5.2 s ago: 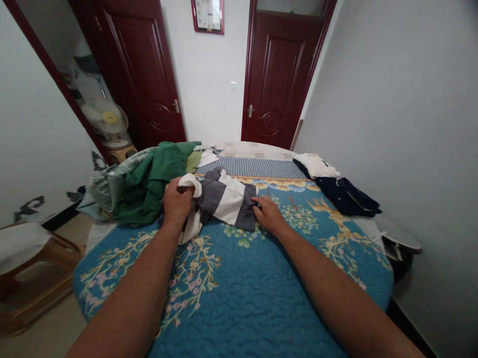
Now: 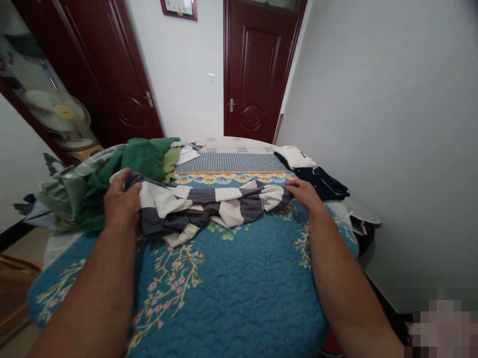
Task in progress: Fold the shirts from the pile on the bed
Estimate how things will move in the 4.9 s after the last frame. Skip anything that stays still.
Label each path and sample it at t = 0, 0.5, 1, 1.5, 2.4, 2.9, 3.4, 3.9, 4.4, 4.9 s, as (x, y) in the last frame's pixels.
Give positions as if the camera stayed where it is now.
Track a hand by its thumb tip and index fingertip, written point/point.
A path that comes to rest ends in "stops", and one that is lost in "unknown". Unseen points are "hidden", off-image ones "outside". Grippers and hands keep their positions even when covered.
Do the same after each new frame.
gray and white striped shirt: (209, 206) (198, 204) (204, 193) (201, 206) (206, 204) (205, 208) (204, 207) (201, 206) stops
right hand: (286, 189)/(284, 187) (281, 193)/(283, 199) (304, 173)/(306, 168) (289, 184)/(286, 185) (295, 183)/(296, 179) (271, 204)/(270, 206) (274, 213)/(269, 208) (286, 187)/(279, 179) (293, 184)/(291, 183) (278, 191)/(280, 196)

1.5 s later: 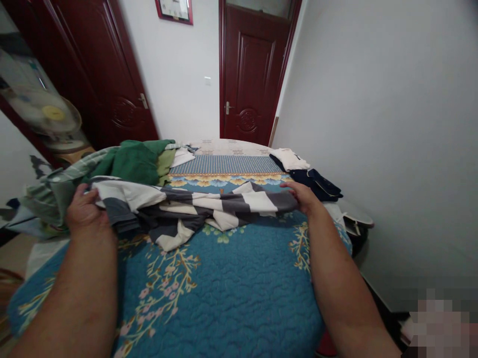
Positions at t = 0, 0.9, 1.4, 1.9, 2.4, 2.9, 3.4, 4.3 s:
right hand: (284, 186)/(281, 187) (290, 185)/(291, 180) (266, 205)/(265, 208) (269, 214)/(264, 210) (281, 189)/(274, 181) (288, 186)/(286, 185) (274, 192)/(275, 197) (294, 178)/(295, 173)

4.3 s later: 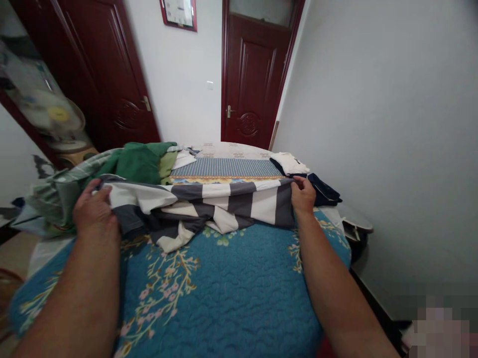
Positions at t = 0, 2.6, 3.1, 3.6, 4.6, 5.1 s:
gray and white striped shirt: (200, 206) (229, 194) (229, 195) (228, 201) stops
right hand: (295, 183)/(295, 178) (320, 205)/(319, 208) (327, 210)/(326, 207) (324, 217)/(325, 214) (334, 207)/(333, 203) (342, 211)/(341, 207)

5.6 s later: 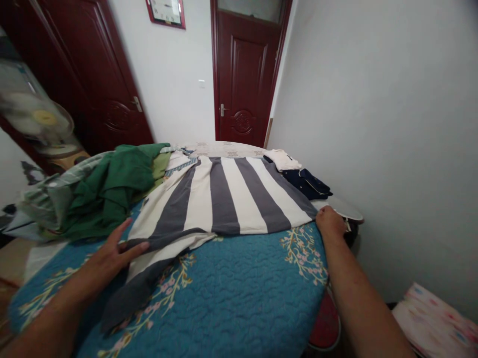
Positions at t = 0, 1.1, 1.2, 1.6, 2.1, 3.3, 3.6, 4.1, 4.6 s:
left hand: (150, 237)/(133, 218) (152, 236)/(163, 234) (168, 212)/(176, 205) (170, 205)/(166, 200) (167, 204)/(157, 198) (170, 167)/(165, 167) (162, 170)/(157, 168) (201, 207)/(195, 195) (196, 207)/(187, 197)
right hand: (323, 212)/(322, 212) (266, 195)/(263, 190) (244, 196)/(240, 190) (214, 206)/(215, 196) (266, 188)/(271, 184) (270, 191)/(271, 187) (270, 190)/(272, 187) (269, 190)/(271, 186) (240, 193)/(239, 185)

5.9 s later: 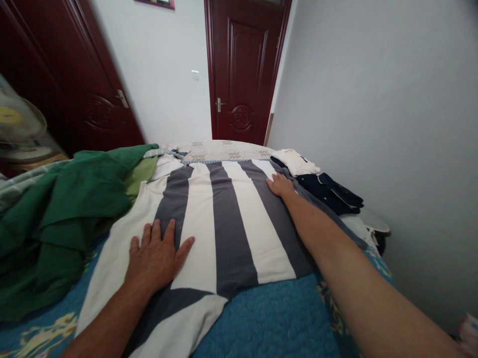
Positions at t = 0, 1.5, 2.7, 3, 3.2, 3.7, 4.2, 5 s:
gray and white striped shirt: (228, 221) (228, 221) (228, 221) (228, 221) (228, 221) (232, 253) (231, 249) (228, 241)
left hand: (188, 239)/(170, 222) (162, 283)/(141, 257) (209, 299)/(213, 265) (189, 293)/(193, 261) (185, 293)/(188, 262) outside outside/(66, 341) (90, 315)/(97, 315)
right hand: (267, 179)/(272, 176) (321, 230)/(319, 219) (239, 259)/(242, 232) (293, 239)/(295, 221) (330, 238)/(334, 226) (351, 246)/(347, 235) (299, 255)/(289, 238) (215, 267)/(208, 268)

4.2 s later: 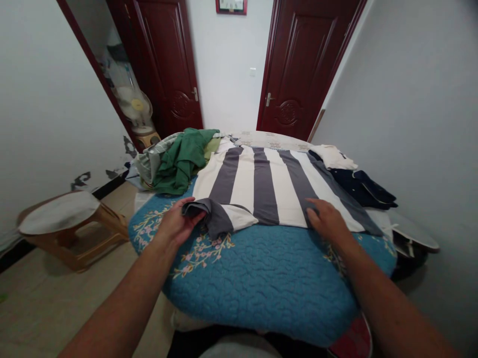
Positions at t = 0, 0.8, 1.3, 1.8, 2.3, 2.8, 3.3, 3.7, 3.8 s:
left hand: (192, 204)/(193, 199) (202, 192)/(201, 196) (214, 200)/(213, 189) (205, 193)/(205, 190) (198, 191)/(198, 191) (207, 209)/(205, 195) (204, 216)/(209, 211) (200, 216)/(206, 214) (200, 218)/(207, 214)
right hand: (309, 211)/(305, 202) (253, 196)/(248, 198) (251, 200)/(251, 194) (257, 199)/(254, 191) (256, 209)/(254, 200) (297, 216)/(288, 206) (368, 231)/(355, 222) (368, 231)/(361, 228) (368, 231)/(363, 228)

